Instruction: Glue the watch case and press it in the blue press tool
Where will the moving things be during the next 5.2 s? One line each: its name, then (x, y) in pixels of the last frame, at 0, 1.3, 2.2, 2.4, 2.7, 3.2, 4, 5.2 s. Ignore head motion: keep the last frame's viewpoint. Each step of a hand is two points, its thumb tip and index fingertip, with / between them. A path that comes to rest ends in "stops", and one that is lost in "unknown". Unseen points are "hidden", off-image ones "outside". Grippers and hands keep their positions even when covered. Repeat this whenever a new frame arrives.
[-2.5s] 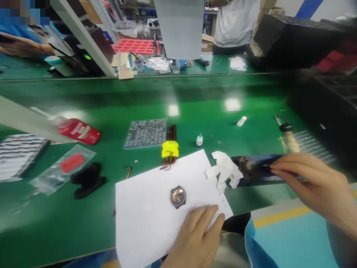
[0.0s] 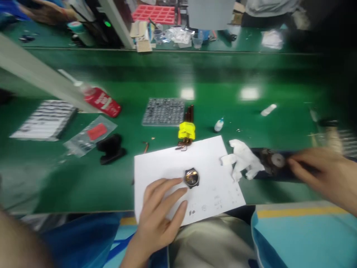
black round watch case: (191, 178) (204, 194) (224, 203) (222, 199) (233, 187) (271, 155) stops
left hand: (180, 199)/(187, 194) (203, 206)/(197, 172) (221, 220)/(218, 189) (219, 207)/(219, 182) (235, 198)/(234, 173) (269, 167)/(277, 149) (273, 168)/(282, 150) (264, 164)/(285, 151)
right hand: (292, 163)/(290, 164) (268, 209)/(264, 196) (229, 218)/(228, 223) (235, 214)/(228, 218) (259, 209)/(249, 208) (281, 191)/(271, 195) (281, 192)/(274, 197) unknown

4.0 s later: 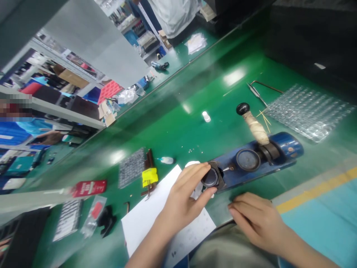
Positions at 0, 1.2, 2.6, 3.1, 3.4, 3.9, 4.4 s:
black round watch case: (209, 176) (211, 175) (210, 176) (210, 176) (210, 176) (211, 177) (173, 261)
tape-wrapped press lever with black knob: (255, 127) (255, 127) (289, 171) (279, 153) (273, 142) (264, 125) (246, 143)
left hand: (212, 189)/(211, 168) (209, 186)/(214, 168) (208, 187)/(214, 168) (209, 187)/(214, 167) (209, 188)/(213, 167) (214, 187)/(212, 164) outside/(179, 221)

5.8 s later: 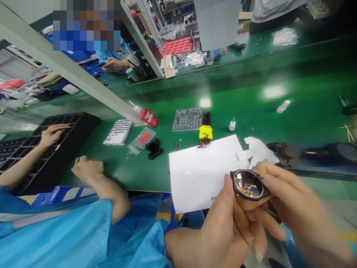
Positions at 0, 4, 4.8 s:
black round watch case: hidden outside (202, 186)
left hand: (224, 170)/(286, 203) (245, 170)/(237, 152) (189, 168)/(210, 169)
right hand: (254, 172)/(257, 195) outside (210, 195)/(196, 196)

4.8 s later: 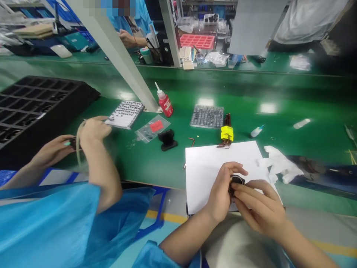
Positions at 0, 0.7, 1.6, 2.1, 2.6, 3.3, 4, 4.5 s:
black round watch case: (236, 185) (234, 177) (236, 181) (232, 184) stops
small glue bottle with blue needle tip: (257, 132) (257, 132) (295, 167) (278, 192) (276, 190) stops
left hand: (226, 165)/(243, 170) (236, 164)/(231, 171) (244, 192)/(240, 169) (235, 191)/(235, 175) (231, 194)/(234, 176) stops
right hand: (242, 197)/(232, 195) (266, 144)/(253, 127) (282, 170)/(277, 163) (266, 190)/(265, 184) unknown

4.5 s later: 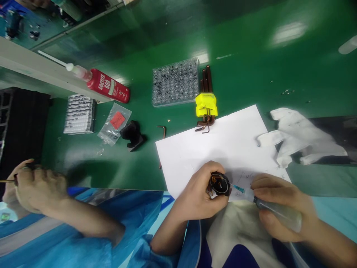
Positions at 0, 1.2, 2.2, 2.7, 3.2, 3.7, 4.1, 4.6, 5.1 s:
black round watch case: (219, 184) (221, 190) (221, 189) (230, 182) (221, 171) (220, 171) (221, 173) (221, 174) (218, 167)
small glue bottle with blue needle tip: (276, 212) (278, 209) (281, 206) (268, 114) (260, 99) (256, 96) (253, 94) stops
left hand: (221, 192)/(223, 175) (218, 200)/(228, 185) (219, 201)/(227, 183) (233, 194)/(235, 171) (231, 191)/(226, 162) (228, 187)/(225, 165) (229, 188)/(225, 166) (227, 187)/(225, 168) (217, 175)/(221, 160)
right hand: (256, 208)/(252, 196) (264, 205)/(258, 203) (264, 207)/(259, 202) (257, 119)/(263, 97) (244, 103)/(249, 92) (193, 103)/(188, 101) (185, 97)/(186, 100) (186, 99)/(189, 97) (181, 103)/(184, 94)

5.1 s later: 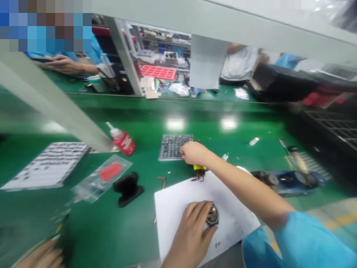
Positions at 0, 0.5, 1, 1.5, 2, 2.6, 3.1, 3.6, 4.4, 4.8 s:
left hand: (210, 226)/(214, 204) (213, 230)/(215, 208) (219, 232)/(216, 211) (220, 232)/(217, 212) (220, 232)/(218, 212) (220, 230)/(217, 208) (217, 231)/(215, 202) (211, 220)/(209, 200) (215, 218)/(210, 199) (214, 219)/(210, 199)
right hand: (182, 161)/(184, 155) (182, 161)/(183, 156) (182, 159)/(180, 157) (181, 163)/(179, 159) (178, 163)/(179, 159) (179, 159)/(181, 161) (234, 205)/(234, 203) (286, 193)/(285, 192) (281, 178)/(281, 178) (283, 178)/(281, 177)

